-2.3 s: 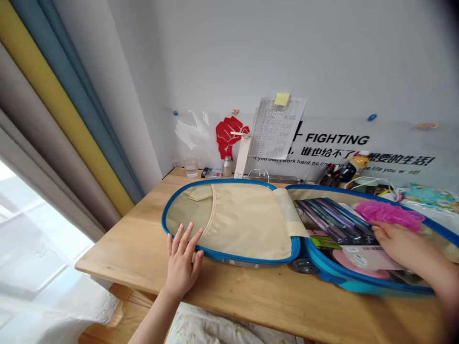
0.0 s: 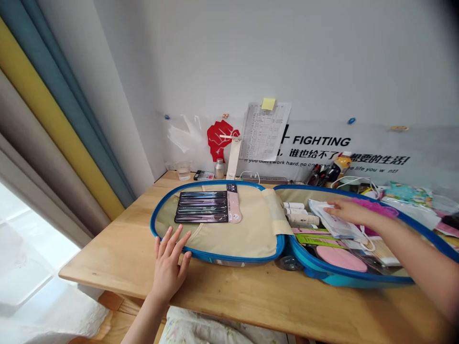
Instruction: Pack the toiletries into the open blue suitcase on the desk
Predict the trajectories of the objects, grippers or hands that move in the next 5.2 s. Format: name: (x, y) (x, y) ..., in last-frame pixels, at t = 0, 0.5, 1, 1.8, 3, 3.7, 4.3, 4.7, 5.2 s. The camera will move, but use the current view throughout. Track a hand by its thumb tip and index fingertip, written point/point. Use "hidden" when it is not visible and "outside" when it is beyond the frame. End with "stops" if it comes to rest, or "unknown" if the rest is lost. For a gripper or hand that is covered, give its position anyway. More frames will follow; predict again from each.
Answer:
white soft packet: (334, 220) (323, 209) (303, 182) hidden (195, 224) stops
pink bath pouf: (373, 212) (373, 212) (373, 212) (373, 212) hidden (233, 174) (169, 202) (172, 202) (176, 202)
right hand: (321, 206)/(323, 206) (320, 217)/(322, 203) (307, 193)/(306, 177) unknown

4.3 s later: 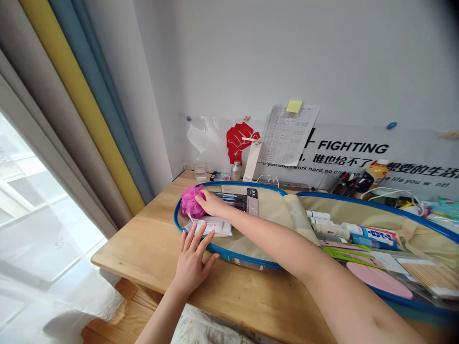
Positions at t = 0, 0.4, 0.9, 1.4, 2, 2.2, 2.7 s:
slim green packet: (343, 246) (343, 246) (343, 246) (340, 247) (343, 253) (343, 249) (292, 219)
right hand: (193, 199)/(199, 192) (200, 204)/(201, 195) (306, 208)/(299, 206) (364, 263)/(355, 257) (360, 261)/(364, 261) (358, 258)/(368, 261) (300, 213)/(300, 214)

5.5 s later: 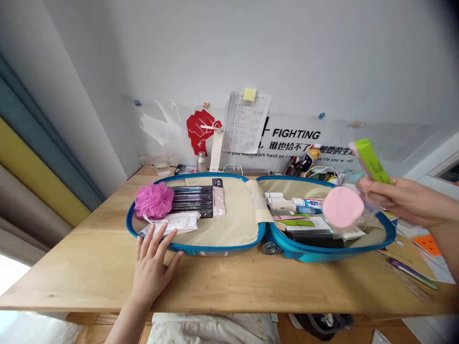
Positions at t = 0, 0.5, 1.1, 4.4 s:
slim green packet: hidden (226, 187) (224, 213) (214, 218)
pink round sponge: hidden (207, 216) (216, 224) (209, 228)

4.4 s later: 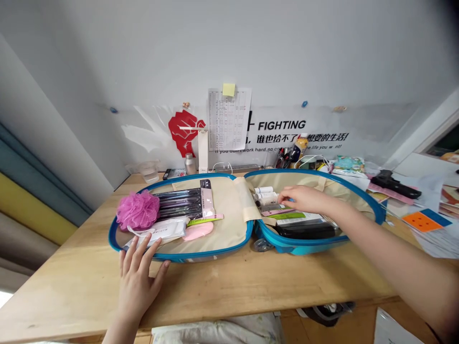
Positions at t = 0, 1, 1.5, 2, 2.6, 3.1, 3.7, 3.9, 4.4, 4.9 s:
slim green and pink packet: (278, 211) (292, 206) (229, 203) (208, 222) stops
slim green packet: (288, 217) (288, 217) (288, 217) (288, 217) (288, 217) (288, 217) (275, 212) (277, 195) (198, 228) (196, 231)
right hand: (283, 203)/(281, 205) (298, 206)/(307, 208) (234, 202)/(235, 202) (217, 221)/(209, 220) (219, 211)/(208, 212) (290, 217)/(284, 213) (294, 217)/(294, 213) (287, 200)/(290, 199) (217, 224)/(214, 219) (208, 226)/(202, 226)

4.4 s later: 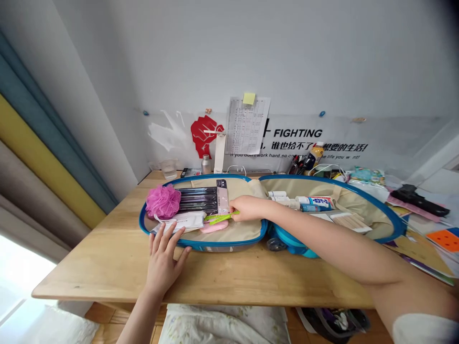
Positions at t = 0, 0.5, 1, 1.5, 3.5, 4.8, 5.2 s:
toothpaste tube: (316, 202) (316, 202) (316, 202) (316, 202) (310, 192) (193, 208) (199, 206)
right hand: (234, 219)/(231, 215) (225, 220)/(219, 220) (263, 186)/(255, 186) (318, 197)/(315, 198) (307, 186)/(309, 186) (192, 211)/(193, 203) (223, 178)/(221, 176)

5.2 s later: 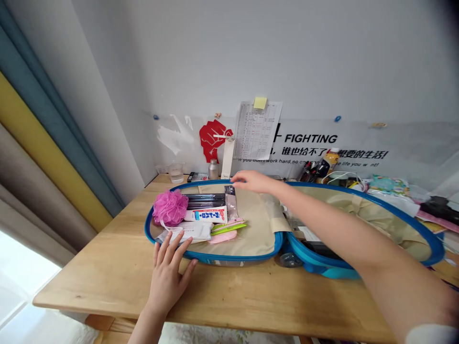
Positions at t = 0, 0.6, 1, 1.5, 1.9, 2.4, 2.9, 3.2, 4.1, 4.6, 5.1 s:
small cream bottle: (300, 215) (300, 215) (299, 214) (268, 181) (200, 220) (198, 223) stops
small white bottle: (293, 209) (293, 209) (293, 209) (293, 209) (293, 209) (293, 209) (293, 209) (292, 212) (209, 199) (203, 202) (199, 207)
right hand: (233, 185)/(230, 183) (305, 221)/(304, 213) (308, 220)/(306, 216) (277, 188)/(274, 185) (212, 221)/(212, 217) (216, 208)/(215, 200) (296, 212)/(292, 207) (294, 217)/(289, 210) (210, 205)/(211, 197) (200, 208)/(203, 205) (201, 207)/(203, 201)

